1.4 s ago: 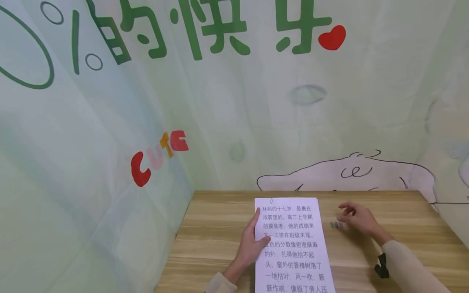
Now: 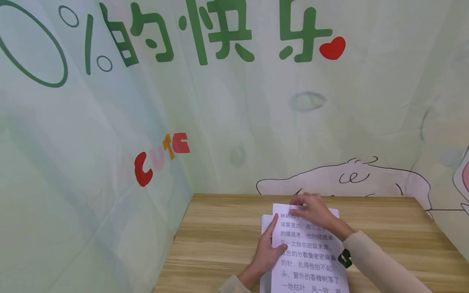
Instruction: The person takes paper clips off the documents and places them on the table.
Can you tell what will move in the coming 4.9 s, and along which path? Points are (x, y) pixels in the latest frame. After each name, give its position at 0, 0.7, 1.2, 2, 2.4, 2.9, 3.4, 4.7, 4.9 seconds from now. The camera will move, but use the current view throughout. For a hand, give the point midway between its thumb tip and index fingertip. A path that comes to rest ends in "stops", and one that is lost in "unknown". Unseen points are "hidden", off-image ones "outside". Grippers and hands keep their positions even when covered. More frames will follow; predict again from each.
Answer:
printed white paper document: (309, 253) (312, 255) (312, 254) (309, 255) (306, 255) (299, 253) (293, 251) (291, 247) (290, 247)
small paper clip: (290, 208) (293, 208) (295, 204) (302, 195) (311, 197) (327, 200) (342, 206) (344, 229) (344, 230)
left hand: (273, 227) (276, 227) (277, 226) (275, 228) (271, 229) (265, 228) (259, 225) (255, 222) (254, 222)
right hand: (279, 207) (281, 207) (283, 201) (290, 195) (298, 200) (314, 200) (327, 208) (332, 225) (332, 226)

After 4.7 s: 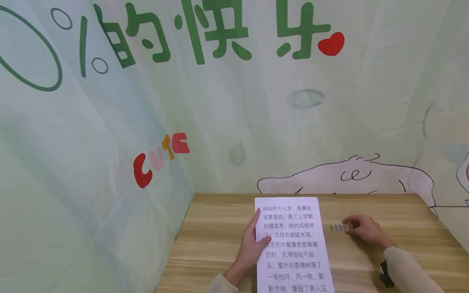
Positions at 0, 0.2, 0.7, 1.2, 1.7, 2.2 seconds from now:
printed white paper document: (292, 247) (290, 246) (278, 247) (258, 249) (239, 251) (233, 249)
left hand: (256, 222) (255, 221) (244, 222) (228, 224) (214, 225) (209, 224)

